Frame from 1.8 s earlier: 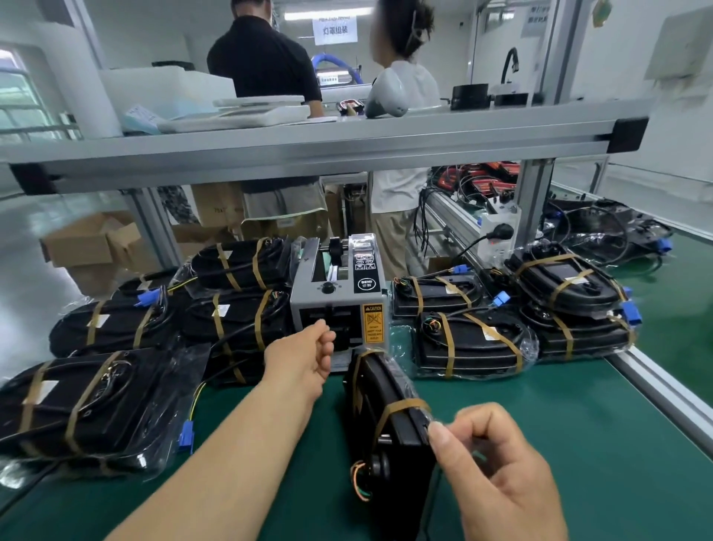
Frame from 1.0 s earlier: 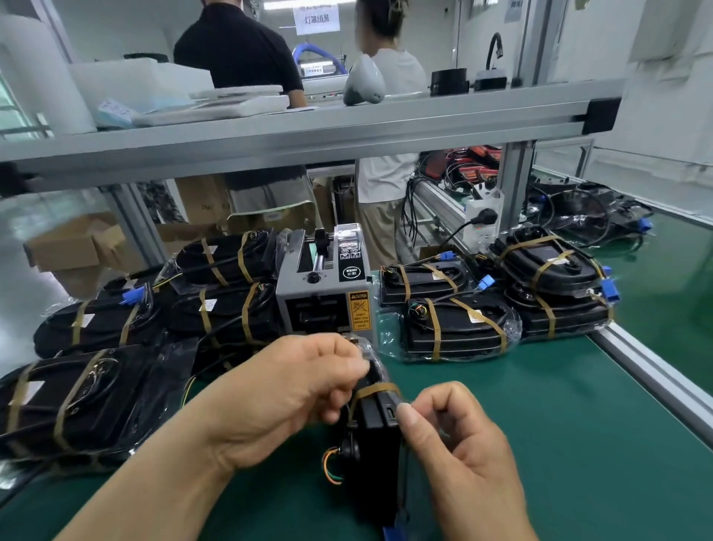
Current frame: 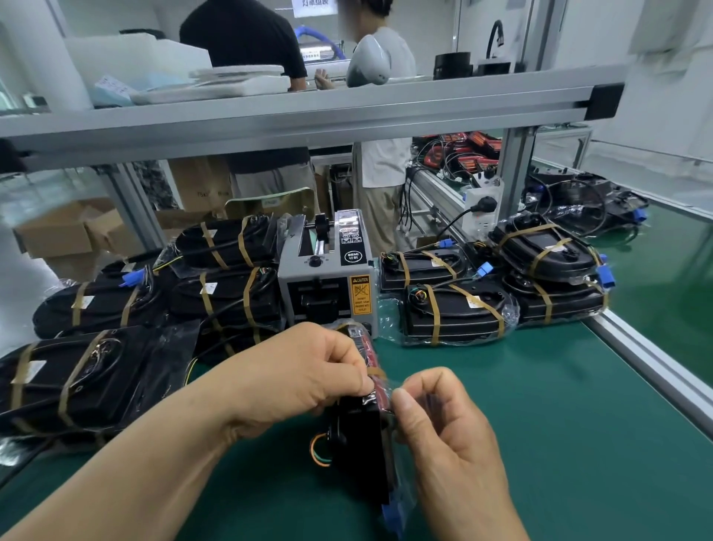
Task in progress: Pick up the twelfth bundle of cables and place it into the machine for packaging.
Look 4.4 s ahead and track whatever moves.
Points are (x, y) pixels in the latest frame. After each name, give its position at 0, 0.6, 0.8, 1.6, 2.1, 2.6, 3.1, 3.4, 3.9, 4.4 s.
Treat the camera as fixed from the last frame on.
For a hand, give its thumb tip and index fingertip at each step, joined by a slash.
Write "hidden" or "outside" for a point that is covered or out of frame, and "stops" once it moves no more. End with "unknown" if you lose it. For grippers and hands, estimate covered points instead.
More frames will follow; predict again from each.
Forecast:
black taped lamp and cable bundle in plastic: (365, 429) (363, 426) (363, 427) (374, 414) (369, 413) (379, 409) (381, 406) (384, 403) (367, 421) (363, 425)
left hand: (372, 389)/(363, 393) (372, 379)/(366, 368) (373, 367)/(365, 369) (386, 438)/(383, 366) (372, 451)/(371, 375) (300, 306)/(311, 312) (321, 294)/(322, 296) (329, 292)/(327, 300) (371, 349)/(365, 358) (360, 349)/(350, 358)
right hand: (391, 399)/(391, 406) (387, 399)/(392, 408) (382, 389)/(390, 412) (341, 307)/(375, 317) (364, 308)/(375, 330) (391, 312)/(402, 343) (392, 319)/(400, 349) (397, 320)/(403, 350) (376, 329)/(387, 360) (368, 327)/(382, 356)

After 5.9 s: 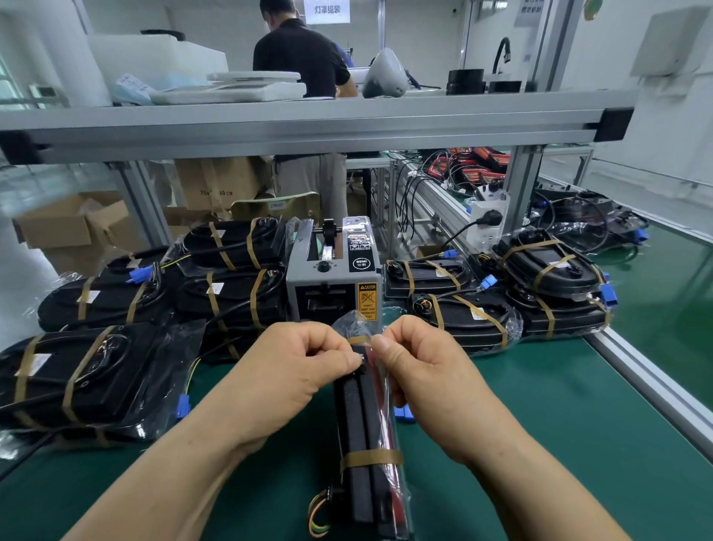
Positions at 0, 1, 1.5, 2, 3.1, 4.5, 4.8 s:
black taped lamp and cable bundle in plastic: (368, 435) (363, 434) (362, 434) (370, 436) (378, 440) (383, 432) (385, 435)
left hand: (364, 355)/(356, 369) (359, 357)/(351, 368) (360, 359)/(341, 343) (363, 349)/(344, 351) (366, 370)/(352, 352) (351, 348)/(361, 354) (333, 355)/(336, 349)
right hand: (371, 335)/(384, 363) (365, 337)/(380, 362) (364, 337)/(380, 364) (372, 338)/(382, 367) (389, 341)/(399, 367) (358, 387)/(376, 338) (379, 428)/(361, 349)

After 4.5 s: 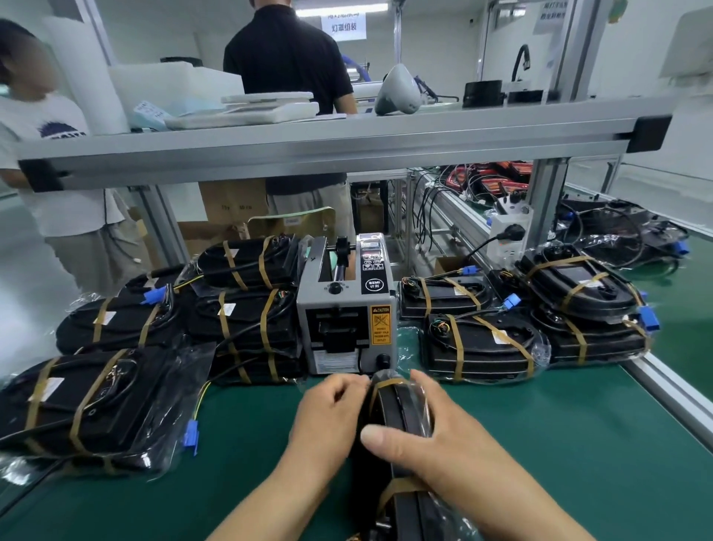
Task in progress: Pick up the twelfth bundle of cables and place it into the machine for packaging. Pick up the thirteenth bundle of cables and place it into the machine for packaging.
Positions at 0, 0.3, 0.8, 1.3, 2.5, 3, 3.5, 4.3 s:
black taped lamp and cable bundle in plastic: (399, 463) (400, 470) (252, 519) outside (149, 301) (152, 297) stops
black taped lamp and cable bundle in plastic: (482, 347) (482, 347) (482, 347) (482, 347) (482, 347) (482, 347) (482, 347) (478, 368)
left hand: (363, 376)/(374, 383) (342, 387)/(346, 380) (146, 451)/(218, 407) outside (59, 303)/(61, 289) (100, 275)/(113, 258) (470, 314)/(443, 294) (445, 352)/(446, 345)
right hand: (366, 432)/(388, 369) (390, 478)/(372, 382) (274, 537)/(200, 448) (35, 454)/(56, 462) (159, 280)/(182, 274) (226, 310)/(229, 288) (537, 340)/(567, 334) (510, 339)/(530, 352)

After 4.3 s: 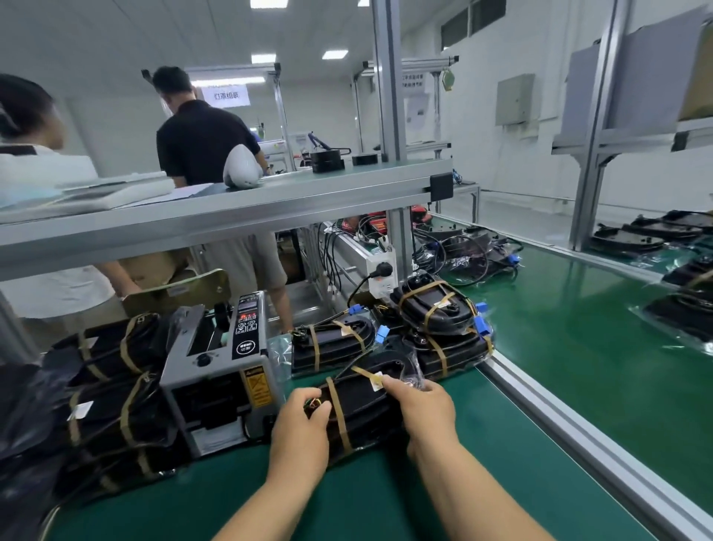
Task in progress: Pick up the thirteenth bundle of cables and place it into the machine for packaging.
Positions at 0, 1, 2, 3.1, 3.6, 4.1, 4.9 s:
black taped lamp and cable bundle in plastic: (359, 404) (235, 514) outside (305, 487) (281, 493) (280, 497) (274, 501)
left hand: (322, 397)/(324, 390) outside (226, 486)/(237, 469) (187, 414)/(198, 418) (214, 393)/(214, 401) (207, 403)/(208, 412) (201, 403)/(203, 409)
right hand: (373, 371)/(401, 376) outside/(235, 443) outside/(234, 473) (281, 475)/(301, 410) (298, 447)/(292, 401) (293, 437)/(283, 403) (288, 440)/(282, 404)

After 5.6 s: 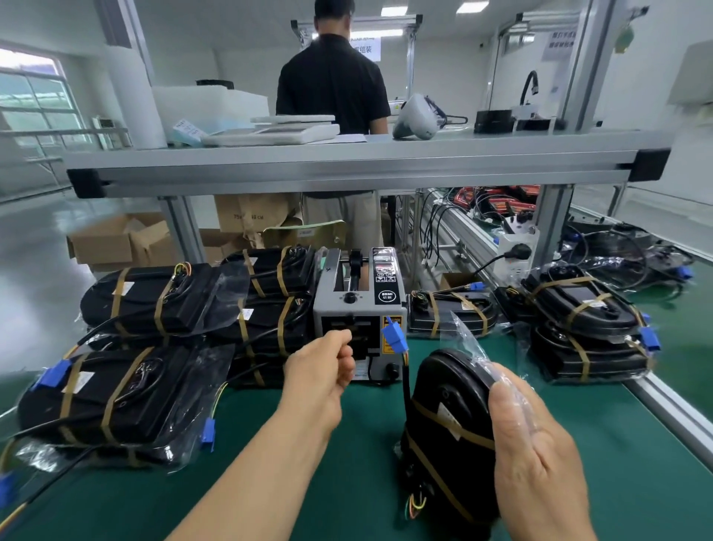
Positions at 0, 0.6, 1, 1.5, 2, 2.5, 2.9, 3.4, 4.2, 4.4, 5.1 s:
black taped lamp and cable bundle in plastic: (455, 437) (436, 456) (441, 460) (446, 463) (444, 467) (439, 474) stops
left hand: (349, 336)/(347, 339) (431, 371)/(414, 394) (429, 393)/(412, 400) (421, 397)/(412, 409) (435, 398)/(421, 415) (427, 411)/(416, 413) (421, 407)/(409, 415) (405, 399)/(382, 401) (422, 414)/(407, 422) (425, 420)/(406, 420) (437, 430)/(416, 430)
right hand: (521, 399)/(481, 362) (492, 392)/(435, 373) (463, 402)/(429, 377) (470, 370)/(450, 384) (484, 372)/(460, 391) (487, 376)/(466, 393) (486, 375)/(464, 390) (487, 378)/(463, 393) (482, 382)/(461, 397) stops

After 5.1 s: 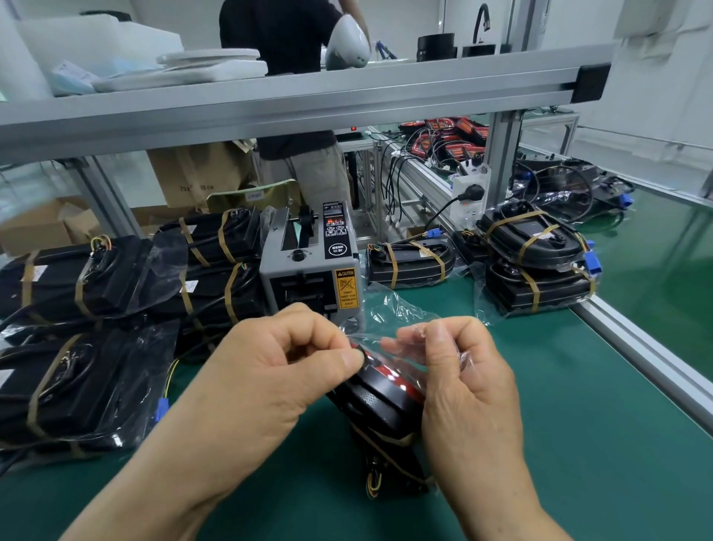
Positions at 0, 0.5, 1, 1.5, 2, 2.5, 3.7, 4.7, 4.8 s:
black taped lamp and cable bundle in plastic: (383, 413) (383, 413) (381, 412) (377, 417) (371, 407) (383, 398) (386, 384) (396, 403) (394, 404)
left hand: (370, 371)/(357, 375) (366, 361)/(345, 379) (339, 356)/(341, 352) (367, 376)/(343, 347) (326, 358)/(363, 393) (394, 486)/(372, 410) (306, 290)/(305, 295) (404, 388)/(394, 397) (405, 388)/(391, 397)
right hand: (427, 320)/(405, 337) (429, 320)/(409, 339) (429, 322)/(407, 340) (426, 326)/(404, 343) (434, 321)/(406, 332) (381, 490)/(413, 418) (373, 449)/(417, 445) (377, 447)/(424, 436) (375, 448)/(423, 438)

